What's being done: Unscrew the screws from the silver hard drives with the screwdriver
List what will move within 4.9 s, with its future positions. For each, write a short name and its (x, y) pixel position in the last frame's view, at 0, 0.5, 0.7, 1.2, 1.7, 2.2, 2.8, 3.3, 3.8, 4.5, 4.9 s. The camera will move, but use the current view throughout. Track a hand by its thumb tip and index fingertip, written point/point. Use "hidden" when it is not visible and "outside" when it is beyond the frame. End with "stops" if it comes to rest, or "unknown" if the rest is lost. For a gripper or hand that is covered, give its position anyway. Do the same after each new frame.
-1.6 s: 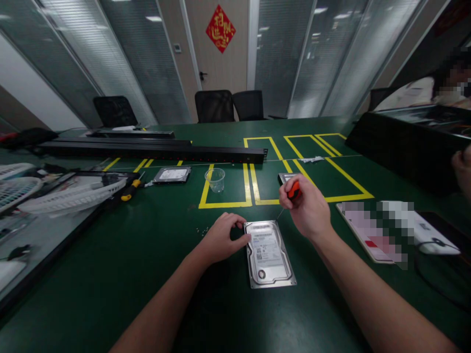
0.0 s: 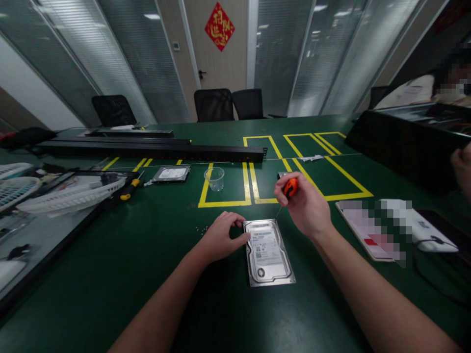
right hand: (297, 173)/(283, 184) (291, 175)/(283, 187) (287, 178)/(288, 184) (294, 175)/(284, 181) (295, 174)/(281, 181) (294, 175)/(282, 188) (286, 180)/(287, 188) (293, 176)/(282, 184) (296, 174)/(281, 183) (288, 179)/(286, 190) (290, 178)/(288, 190)

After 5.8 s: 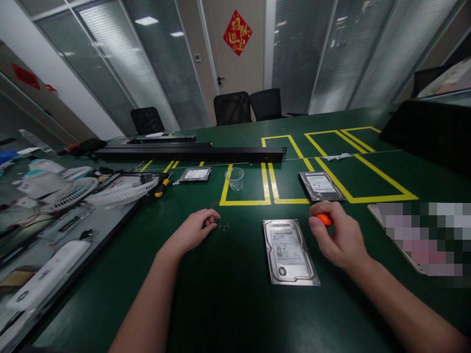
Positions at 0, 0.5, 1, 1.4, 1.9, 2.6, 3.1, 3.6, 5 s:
orange and black screwdriver: (323, 219) (322, 219) (324, 217) (321, 218) (320, 219) (320, 219) (320, 218) (331, 218) (288, 224)
left hand: (216, 226)/(220, 223) (218, 223)/(219, 226) (256, 244)/(263, 245) (263, 246)/(269, 249) (265, 251)/(270, 252) (265, 249)/(270, 253) (266, 247)/(271, 251) (266, 249)/(270, 248) (267, 258)/(278, 241)
right hand: (310, 219)/(313, 219) (310, 218)/(313, 219) (310, 217)/(313, 217) (308, 218)/(313, 219) (307, 217)/(313, 219) (307, 218)/(312, 219) (307, 218)/(313, 219) (317, 219)/(319, 217) (296, 207)/(287, 225)

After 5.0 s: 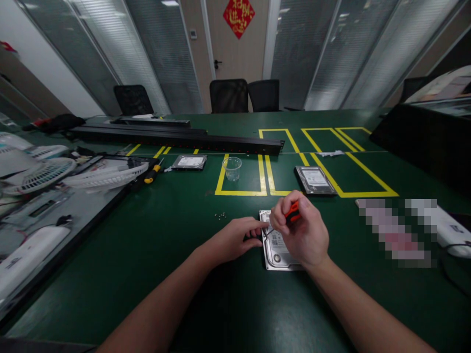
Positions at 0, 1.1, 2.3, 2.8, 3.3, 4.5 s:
orange and black screwdriver: (288, 213) (281, 209) (301, 212) stops
left hand: (260, 246)/(272, 230) (262, 245)/(269, 236) (259, 246)/(260, 243) (260, 238)/(264, 240) stops
right hand: (298, 196)/(288, 213) (288, 193)/(276, 209) (310, 196)/(296, 211) stops

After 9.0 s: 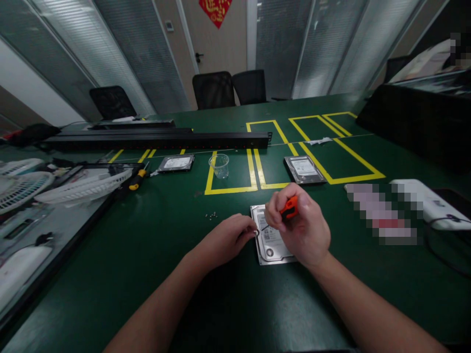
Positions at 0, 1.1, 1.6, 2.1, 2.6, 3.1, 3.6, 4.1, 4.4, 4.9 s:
orange and black screwdriver: (286, 211) (265, 210) (264, 208) (270, 206) (269, 205) (266, 207) (266, 208) (265, 207) (268, 206) (267, 210)
left hand: (253, 235)/(256, 235) (257, 242)/(259, 230) stops
right hand: (298, 193)/(283, 210) (272, 196)/(257, 205) (270, 197)/(260, 204) (263, 204)/(268, 202) (266, 202)/(263, 202) (273, 196)/(259, 195) (278, 193)/(255, 201) (272, 195)/(254, 203) (270, 199)/(260, 202) (272, 200)/(260, 202)

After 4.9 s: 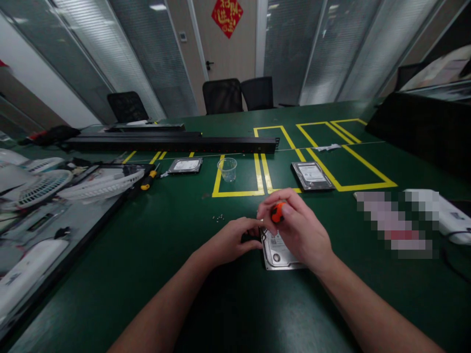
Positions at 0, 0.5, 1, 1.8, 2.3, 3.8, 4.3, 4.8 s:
right hand: (281, 204)/(269, 206) (286, 199)/(267, 207) (287, 199)/(268, 210) (276, 211)/(274, 212) (274, 214)/(275, 214) (283, 204)/(266, 208) (285, 202)/(264, 209) (280, 205)/(264, 212)

